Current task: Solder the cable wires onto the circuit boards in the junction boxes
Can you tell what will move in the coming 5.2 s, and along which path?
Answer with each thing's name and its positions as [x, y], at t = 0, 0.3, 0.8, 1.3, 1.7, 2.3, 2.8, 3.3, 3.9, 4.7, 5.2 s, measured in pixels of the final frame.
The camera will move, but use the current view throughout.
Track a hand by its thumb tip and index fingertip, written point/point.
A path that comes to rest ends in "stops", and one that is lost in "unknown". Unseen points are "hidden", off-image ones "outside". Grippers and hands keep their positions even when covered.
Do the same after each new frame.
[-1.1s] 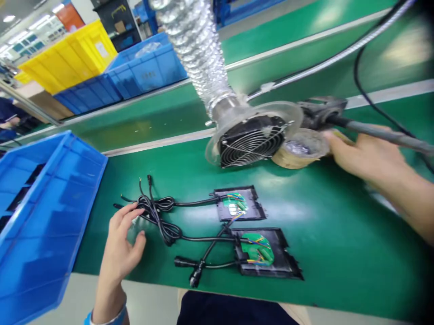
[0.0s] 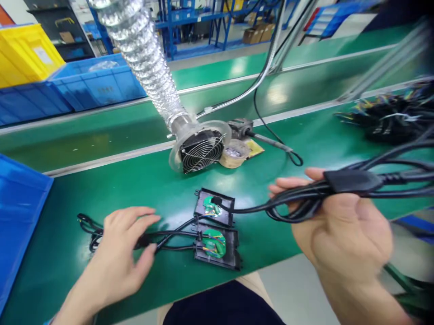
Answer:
black junction box with circuit board and cables: [215, 207] [217, 209] [211, 212] [215, 216] [217, 218] [213, 214] [207, 211] [206, 213] [203, 207] [200, 210] [206, 205]
left hand: [152, 240]/[162, 220] [222, 213]/[227, 187] [213, 216]/[210, 193] [213, 214]/[213, 195] [214, 211]/[212, 197] [219, 215]/[216, 200] [223, 236]/[226, 209] [190, 249]/[189, 241] [186, 219]/[187, 222] [179, 208]/[182, 214] [202, 218]/[201, 210]
right hand: [330, 191]/[306, 173] [327, 217]/[319, 234] [230, 204]/[230, 208] [238, 204]/[230, 207] [239, 206]/[229, 207] [234, 208]/[233, 215] [233, 204]/[230, 211] [208, 222]/[198, 223] [199, 213]/[199, 218] [196, 206]/[198, 213] [207, 219]/[203, 213]

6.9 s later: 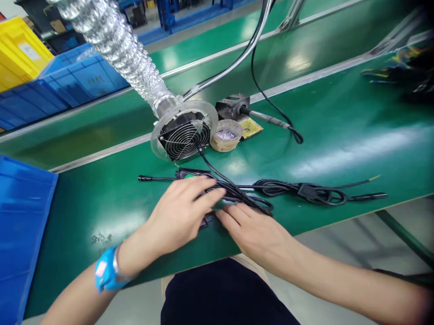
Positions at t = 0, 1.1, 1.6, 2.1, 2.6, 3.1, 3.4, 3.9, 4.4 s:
black junction box with circuit board and cables: [207, 215] [189, 215] [180, 215] [181, 219] [173, 226] [174, 222] [177, 226] [182, 225] [181, 223]
left hand: [211, 207]/[224, 194] [187, 232]/[196, 217] [184, 244]/[197, 217] [190, 238]/[197, 214] [154, 229]/[159, 226] [153, 223]/[154, 233] [152, 225]/[155, 234] [158, 227]/[162, 227] [180, 247]/[184, 224]
right hand: [232, 221]/[218, 215] [212, 220]/[206, 224] [206, 212]/[199, 211] [208, 212]/[202, 215] [167, 231]/[165, 228] [168, 222]/[167, 227] [168, 229]/[172, 232] [163, 242]/[163, 224] [204, 214]/[195, 204]

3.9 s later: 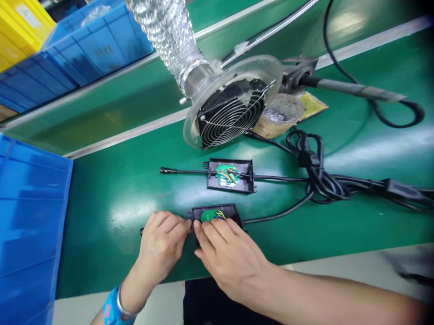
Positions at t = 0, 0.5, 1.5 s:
left hand: [188, 224]/[192, 225] [217, 252]/[222, 225] [190, 177]/[196, 176]
right hand: [197, 243]/[193, 221] [256, 218]/[242, 203] [357, 149]/[313, 156]

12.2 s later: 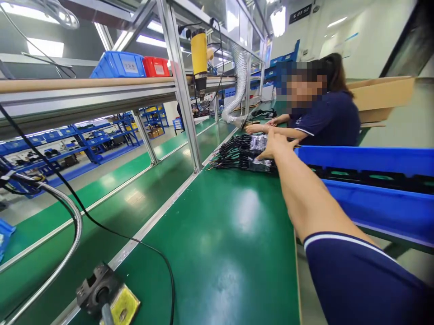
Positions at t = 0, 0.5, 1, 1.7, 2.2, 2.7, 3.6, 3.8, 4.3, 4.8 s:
plastic-wrapped bundle of long black cables: [248, 159] [248, 172] hidden hidden hidden hidden hidden hidden hidden hidden
right hand: [258, 143]/[263, 136] [255, 177]/[260, 167] unknown

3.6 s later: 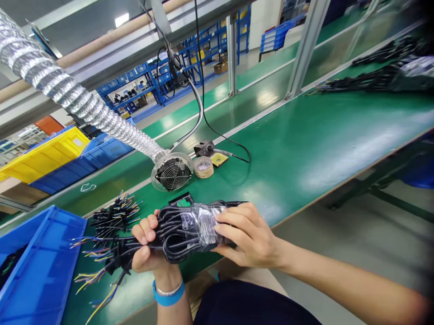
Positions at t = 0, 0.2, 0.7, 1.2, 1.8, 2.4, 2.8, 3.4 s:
plastic-wrapped bundle of long black cables: [178, 233] [178, 236] [179, 240] [181, 246] [184, 242] [184, 237] [181, 237] [186, 242]
left hand: [148, 247]/[146, 245] [150, 255]/[146, 249] [168, 258]/[161, 252] [178, 264]/[168, 258] [175, 261]/[165, 255] [167, 253]/[160, 246] [171, 252]/[164, 247] [175, 260]/[166, 253]
right hand: [216, 240]/[217, 229] [218, 242]/[217, 236] [208, 228]/[217, 238] [210, 229]/[214, 233] [205, 222]/[207, 237] [204, 213]/[211, 223] [206, 227]/[210, 229] [211, 213]/[216, 222]

